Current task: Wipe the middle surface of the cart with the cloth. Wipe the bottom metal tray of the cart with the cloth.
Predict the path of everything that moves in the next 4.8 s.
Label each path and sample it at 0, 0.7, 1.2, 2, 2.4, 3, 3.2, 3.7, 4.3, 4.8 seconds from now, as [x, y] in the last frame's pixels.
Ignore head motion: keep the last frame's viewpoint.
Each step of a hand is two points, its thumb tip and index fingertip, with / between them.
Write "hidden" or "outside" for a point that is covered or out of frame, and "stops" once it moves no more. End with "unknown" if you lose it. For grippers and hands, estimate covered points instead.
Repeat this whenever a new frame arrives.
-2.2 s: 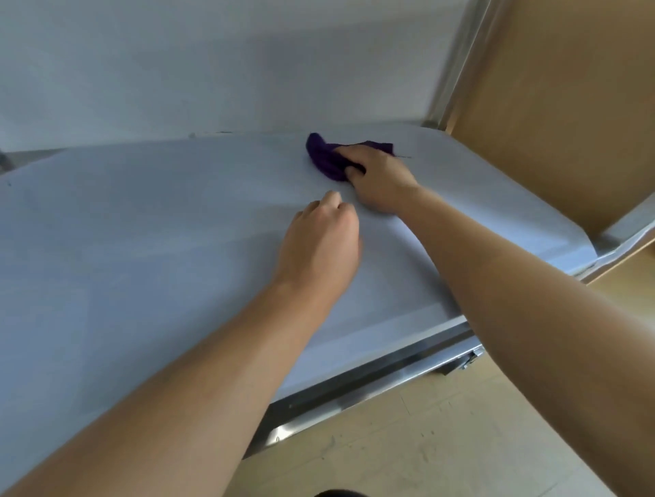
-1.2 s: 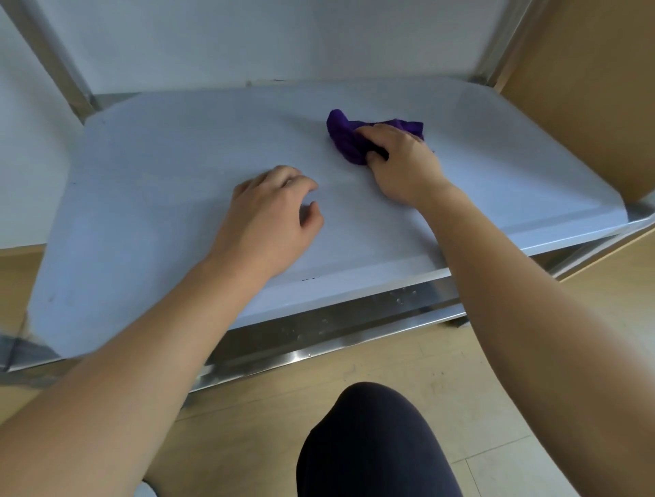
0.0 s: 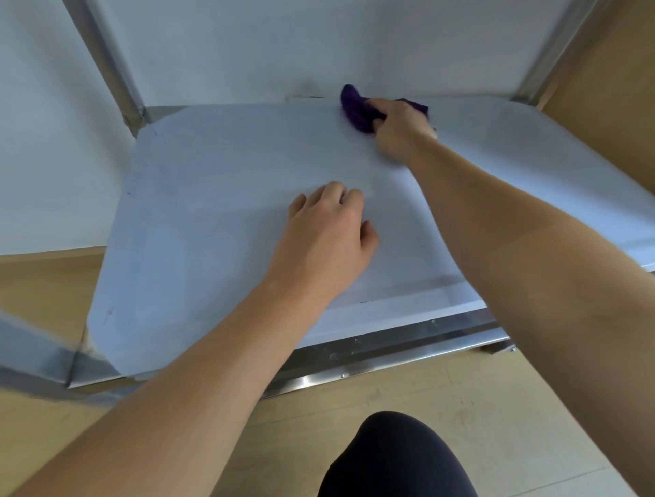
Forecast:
purple cloth: [372, 110] [395, 109] [366, 151] [360, 165] [337, 156] [246, 195] [248, 208] [238, 217] [291, 318] [279, 464]
left hand: [361, 221]/[350, 213] [360, 219]/[348, 211] [360, 224]/[346, 214] [351, 217]/[339, 218] [274, 236]/[268, 217] [222, 228]/[215, 248] [215, 213]/[203, 243] [230, 201]/[202, 211] [260, 280]/[270, 265] [273, 415]/[286, 397]
right hand: [373, 123]/[356, 102] [388, 110]/[381, 97] [377, 168]/[357, 142] [366, 183]/[339, 164] [344, 172]/[316, 152] [261, 218]/[232, 193] [263, 236]/[229, 207] [279, 229]/[248, 198] [322, 358]/[337, 274] outside/[290, 412]

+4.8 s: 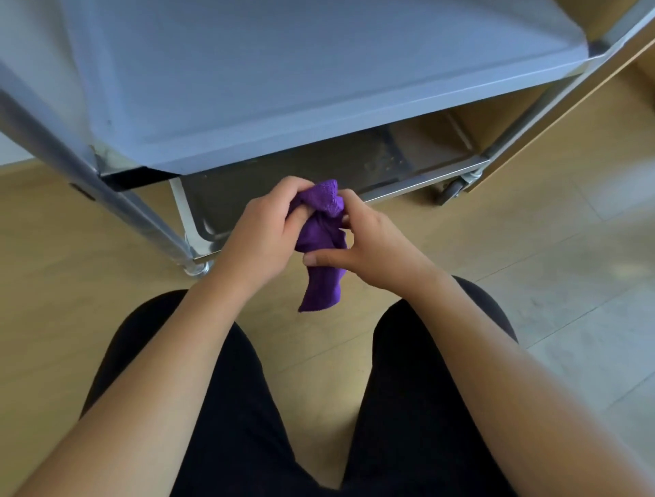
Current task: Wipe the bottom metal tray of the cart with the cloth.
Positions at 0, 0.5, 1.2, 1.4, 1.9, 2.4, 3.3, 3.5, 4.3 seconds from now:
purple cloth: [321, 236] [311, 230] [313, 249] [313, 235] [310, 227] [293, 220] [255, 201] [252, 203] [246, 172]
left hand: [312, 202]/[318, 191] [312, 212]/[296, 216] [310, 213]/[288, 238] [297, 195]/[303, 229] [292, 206]/[295, 217] [279, 208]/[269, 210] [222, 224]/[226, 215] [230, 227]/[229, 225] [228, 234]/[217, 232]
right hand: [302, 260]/[319, 210] [311, 222]/[326, 209] [328, 235]/[333, 225] [328, 237]/[330, 223] [320, 240]/[325, 202] [308, 220]/[316, 198] [275, 194]/[253, 175] [263, 210]/[250, 181] [240, 187]/[227, 170]

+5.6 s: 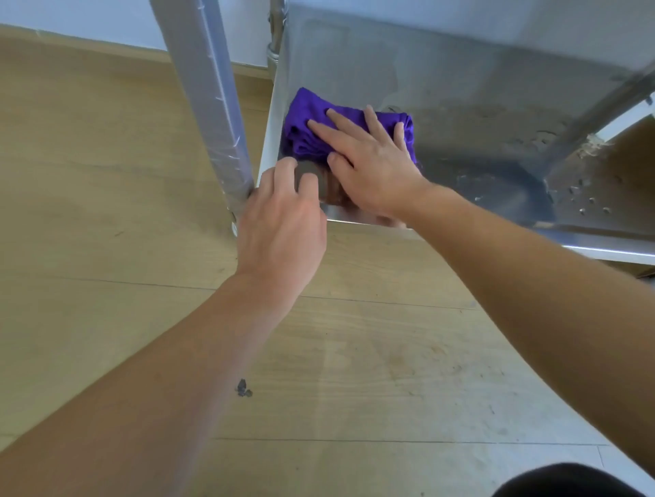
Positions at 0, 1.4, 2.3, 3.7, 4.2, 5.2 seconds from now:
purple cloth: [340, 130] [380, 79] [345, 61] [376, 153] [463, 183] [518, 182]
left hand: [303, 203]/[303, 196] [331, 158]/[323, 148] [342, 160]/[330, 142] [328, 151]/[333, 132] [423, 190]/[420, 166] [481, 205]/[486, 170]
right hand: [334, 150]/[313, 117] [383, 91]/[365, 55] [352, 78]/[327, 40] [392, 171]/[354, 153] [472, 209]/[442, 174] [515, 208]/[507, 178]

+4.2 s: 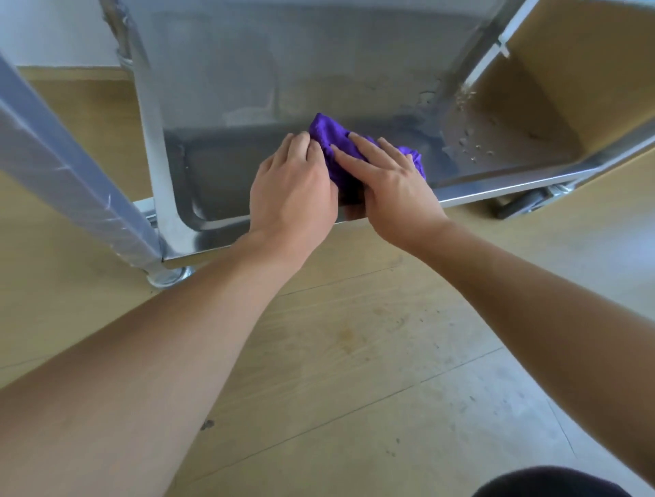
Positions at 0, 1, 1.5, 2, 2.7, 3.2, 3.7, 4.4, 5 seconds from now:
purple cloth: [353, 156] [402, 143] [397, 148] [434, 140] [522, 129] [515, 124] [551, 110] [481, 86] [485, 87]
left hand: [317, 172]/[309, 148] [375, 172]/[371, 138] [352, 181]/[350, 169] [407, 171]/[398, 163] [502, 166]/[494, 160] [502, 171]/[495, 163] [495, 160]/[491, 160] [479, 149]/[469, 150] [437, 149]/[436, 149]
right hand: [367, 179]/[333, 151] [405, 168]/[392, 141] [395, 166]/[382, 137] [433, 160]/[417, 135] [522, 146]/[513, 120] [510, 140]/[501, 113] [547, 121]/[545, 96] [487, 101]/[479, 74] [477, 101]/[475, 71]

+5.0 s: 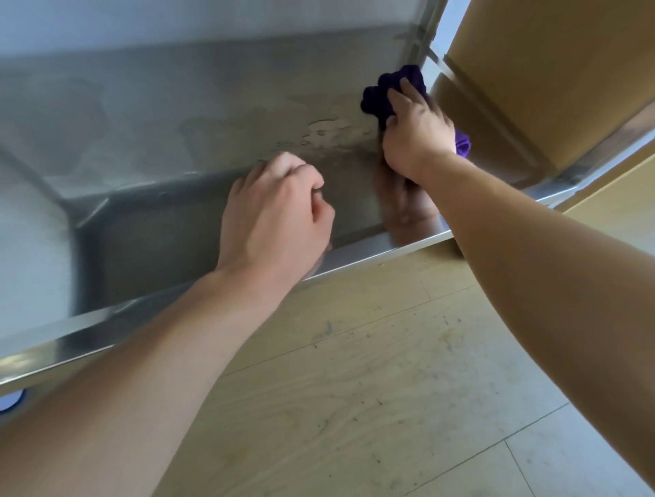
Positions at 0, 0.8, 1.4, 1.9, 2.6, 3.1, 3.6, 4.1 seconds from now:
purple cloth: [404, 102] [248, 117] [62, 154] [128, 138] [21, 163] outside outside outside
left hand: [313, 196]/[319, 194] [70, 253]/[92, 247] [8, 262]/[36, 247] outside/[14, 266] outside outside outside outside
right hand: [396, 121]/[391, 84] [240, 139]/[229, 93] [73, 177]/[37, 140] [130, 155]/[113, 120] [31, 184]/[1, 147] [7, 214]/outside outside outside

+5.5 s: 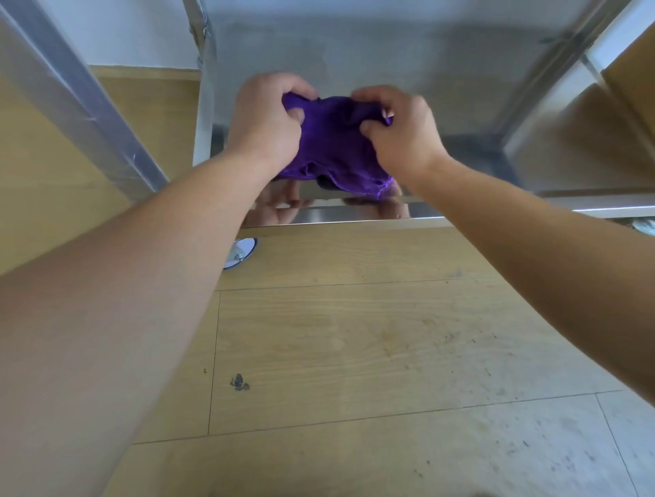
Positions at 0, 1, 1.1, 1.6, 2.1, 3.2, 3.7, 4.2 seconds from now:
purple cloth: [335, 143] [332, 160] [331, 162] [408, 120] [373, 114] [449, 121] [513, 112] [408, 94]
left hand: [296, 110]/[313, 91] [270, 126]/[269, 114] [254, 138]/[258, 132] [250, 163]/[263, 163] [255, 162]/[263, 155] [406, 150]/[397, 144] [393, 137]/[391, 136] [394, 142]/[386, 134]
right hand: [375, 129]/[354, 98] [354, 129]/[348, 104] [317, 149]/[307, 121] [372, 121]/[367, 96] [340, 115]/[334, 90] [418, 129]/[410, 101] [480, 111]/[478, 86] [387, 103]/[371, 76]

